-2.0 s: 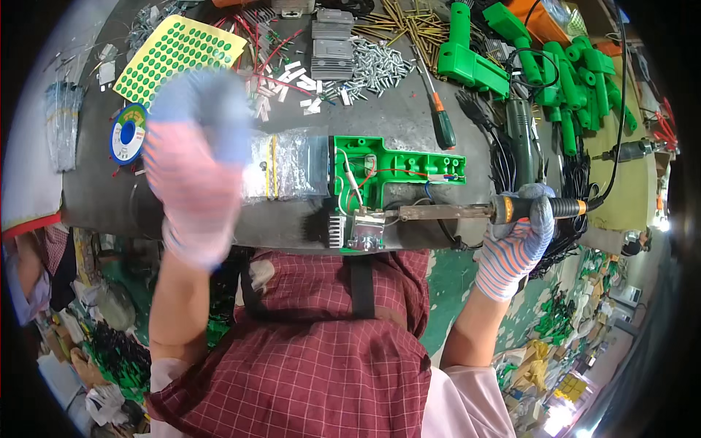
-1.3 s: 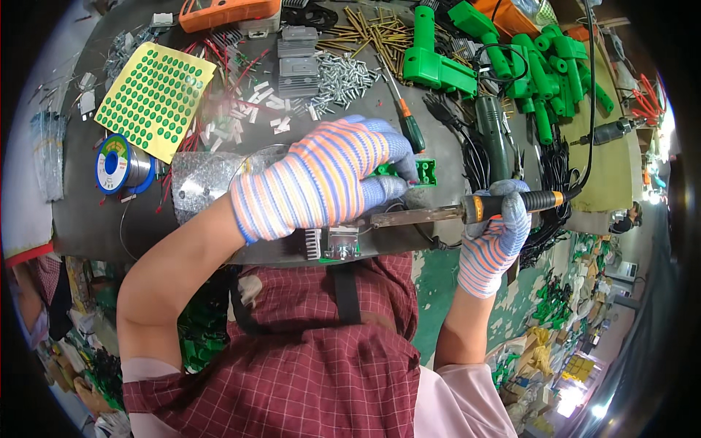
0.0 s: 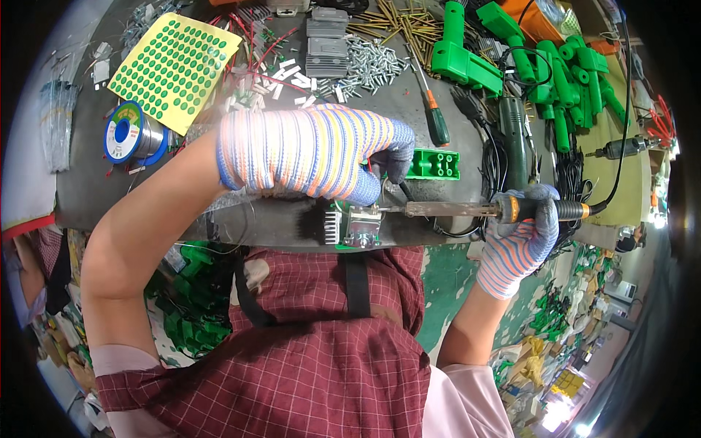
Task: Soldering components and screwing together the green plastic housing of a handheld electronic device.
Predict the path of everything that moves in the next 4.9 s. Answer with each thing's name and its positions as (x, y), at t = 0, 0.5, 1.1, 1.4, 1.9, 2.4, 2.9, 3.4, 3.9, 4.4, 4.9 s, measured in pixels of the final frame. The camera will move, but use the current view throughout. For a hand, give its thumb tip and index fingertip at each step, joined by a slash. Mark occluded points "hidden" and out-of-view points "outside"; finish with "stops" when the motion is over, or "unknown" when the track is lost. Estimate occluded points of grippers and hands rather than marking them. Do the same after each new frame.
soldering iron: (506, 208) (500, 202) (501, 203) (513, 200) outside outside stops
green device body with wrapped heating plate: (422, 165) (422, 165) (422, 165) (422, 165) (422, 165) (422, 165) (422, 165) (422, 165) (353, 167) (359, 168) (349, 164)
thin red wire: (370, 168) (372, 160) (377, 172) (385, 171) (380, 175) (374, 178) (368, 182) (367, 179) (365, 175) (377, 165) (363, 179)
left hand: (370, 189)/(388, 169) (376, 189)/(391, 168) (376, 198)/(395, 175) (384, 192)/(397, 172) (376, 207)/(393, 184) (374, 202)/(386, 180) (372, 203)/(380, 186) (372, 208)/(371, 194) (348, 254)/(349, 235) (358, 252)/(354, 238) (361, 248)/(355, 237)
right hand: (543, 206)/(537, 194) (541, 202)/(536, 186) (537, 201)/(533, 188) (551, 193)/(544, 182) outside (419, 17)/outside (360, 268)/(364, 247) (360, 260)/(365, 241) (381, 186)/(395, 166) (378, 200)/(394, 189) (352, 186)/(364, 168)

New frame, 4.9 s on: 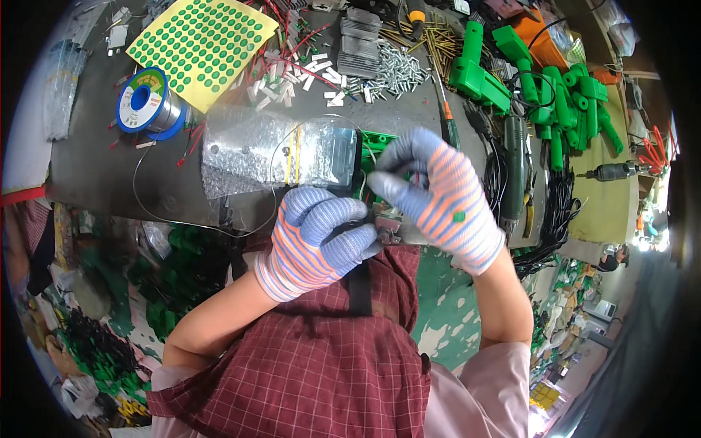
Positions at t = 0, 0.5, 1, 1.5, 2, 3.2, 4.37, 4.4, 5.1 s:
black power cord: (495, 181) (495, 181) (495, 181) (495, 181) (495, 181) (499, 191) (507, 166) (507, 165) (504, 181)
thin red wire: (387, 177) (373, 190) (405, 177) (405, 177) (405, 177) (405, 177) hidden hidden hidden
left hand: (372, 244)/(373, 232) (372, 242)/(372, 232) (369, 249)/(372, 233) (363, 240)/(386, 217) (360, 241)/(384, 207) (371, 247)/(378, 209) (372, 248)/(370, 213) (373, 249)/(371, 213) (379, 243)/(374, 203)
right hand: (376, 183)/(388, 168) (386, 193)/(395, 173) (426, 202)/(437, 185) (394, 213)/(401, 205) (390, 212)/(393, 204) (443, 241)/(456, 228) (452, 196)/(440, 177) (452, 197)/(438, 180) (490, 57)/(468, 42)

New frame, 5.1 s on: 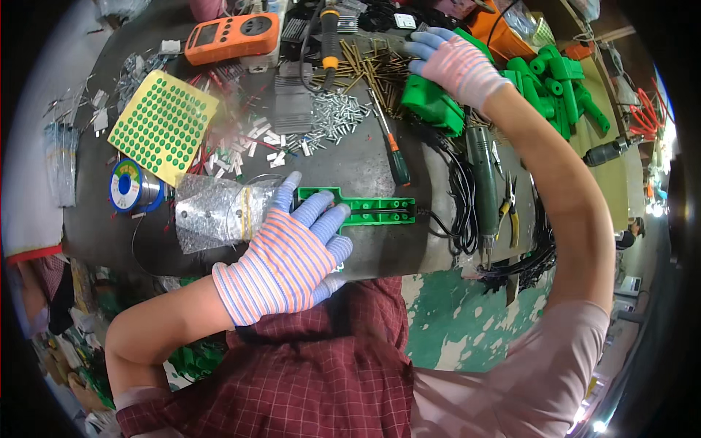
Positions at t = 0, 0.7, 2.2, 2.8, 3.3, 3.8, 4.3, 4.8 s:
green device body with wrapped heating plate: (322, 208) (321, 209) (290, 219) (288, 220) (271, 223) (249, 217) (285, 210) (211, 227)
green housing cover: (434, 96) (497, 228) (339, 229) (337, 226) (329, 219) (353, 236) (337, 217) (319, 219)
black power cord: (460, 203) (452, 169) (456, 201) stops
left hand: (337, 281)/(329, 246) (333, 284)/(326, 251) (325, 292)/(304, 239) (319, 286)/(324, 242) (300, 260)/(325, 248) (318, 274)/(325, 244) (311, 277)/(323, 251) (309, 276)/(306, 238)
right hand: (438, 69)/(411, 60) (449, 197)/(446, 199) (367, 232)/(360, 193) (370, 227)/(361, 192) (364, 184)/(393, 64) (246, 263)/(237, 185) (345, 118)/(345, 98) (367, 181)/(375, 168)

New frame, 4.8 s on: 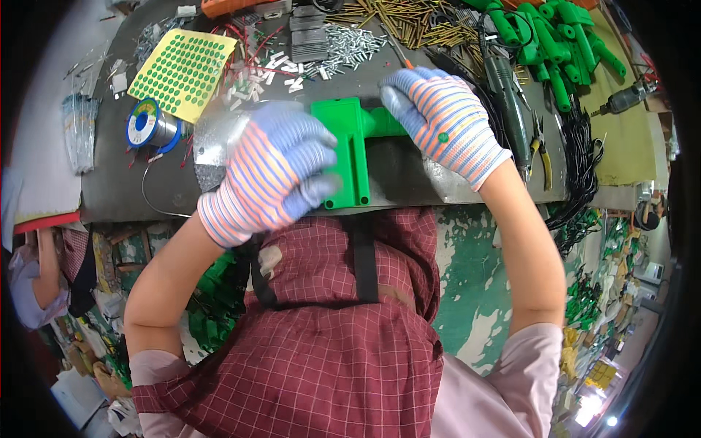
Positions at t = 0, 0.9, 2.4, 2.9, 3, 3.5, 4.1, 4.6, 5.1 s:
green device body with wrapped heating plate: (228, 142) (277, 124) (299, 135) (308, 149) (311, 154) (316, 162) (317, 175) (283, 145) (278, 143)
green housing cover: (344, 140) (409, 133) (341, 144) (350, 151) (352, 152) (353, 159) (362, 175) (356, 212) (402, 143)
left hand: (334, 193)/(329, 153) (393, 157)/(397, 114) (312, 165)/(302, 99) (322, 188)/(318, 127) (322, 192)/(318, 134) (325, 193)/(330, 140) (317, 205)/(332, 149) (432, 177)/(415, 87) (393, 164)/(394, 125)
right hand: (391, 93)/(398, 84) (495, 55)/(489, 42) (395, 110)/(401, 124) (406, 135)/(414, 150) (396, 172)/(401, 140) (398, 161)/(387, 138) (423, 191)/(423, 164) (415, 170)/(412, 157) (431, 126)/(432, 94)

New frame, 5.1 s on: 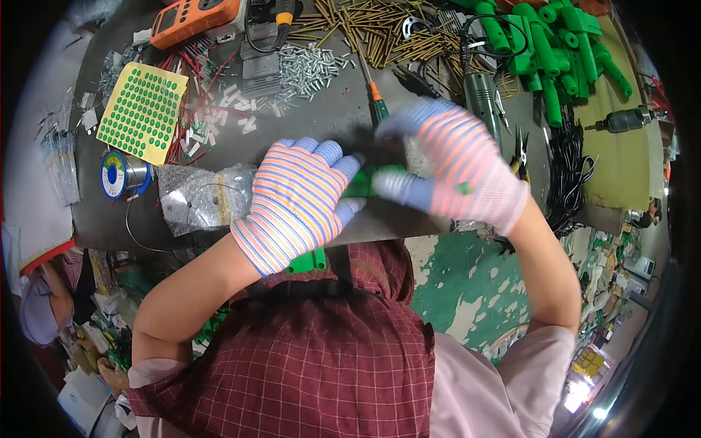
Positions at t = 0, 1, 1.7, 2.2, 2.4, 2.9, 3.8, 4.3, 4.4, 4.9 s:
green device body with wrapped heating plate: (232, 197) (250, 204) (250, 204) (250, 204) (250, 204) (250, 204) (250, 204) (250, 204) (250, 204) (209, 185)
green housing cover: (356, 186) (293, 210) (293, 210) (293, 210) (293, 210) (293, 210) (293, 210) (293, 210) (293, 210) (304, 233)
left hand: (349, 203)/(351, 161) (319, 125)/(316, 101) (299, 104)/(298, 98) (293, 281)/(292, 270) (292, 284)/(298, 271) (270, 147)/(274, 124) (291, 173)/(297, 166) (284, 107)/(294, 91) (284, 106)/(294, 94) (371, 176)/(379, 164)
right hand: (382, 178)/(390, 134) (363, 93)/(364, 82) (344, 243)/(349, 224) (322, 279)/(324, 267) (333, 282)/(325, 269) (353, 92)/(358, 75) (381, 225)/(397, 204) (379, 232)/(391, 212) (383, 235)/(394, 217) (378, 215)/(394, 201)

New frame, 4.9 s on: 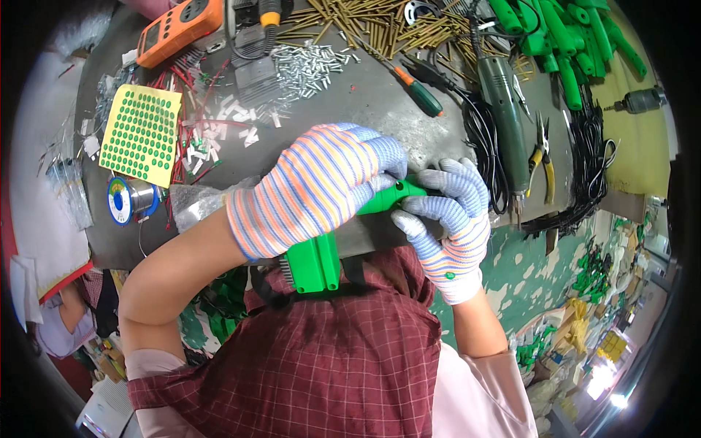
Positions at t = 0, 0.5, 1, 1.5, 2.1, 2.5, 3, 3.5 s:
green device body with wrapped heating plate: (214, 206) (210, 209) (209, 212) (203, 221) (254, 217) (201, 225) (196, 226) (192, 231)
green housing cover: (318, 246) (317, 268) (328, 251) (319, 218) (308, 215) (306, 219) stops
left hand: (384, 182)/(391, 167) (385, 204)/(414, 185) (367, 209)/(385, 159) (335, 209)/(319, 147) (314, 223)/(289, 180) (314, 213)/(291, 181) (313, 208)/(291, 180) (305, 184)/(293, 155)
right hand: (395, 221)/(411, 205) (384, 220)/(405, 207) (396, 207)/(393, 199) (403, 206)/(392, 194) (401, 208)/(409, 191) (374, 55)/(376, 46) (377, 24)/(377, 10) (402, 39)/(406, 40)

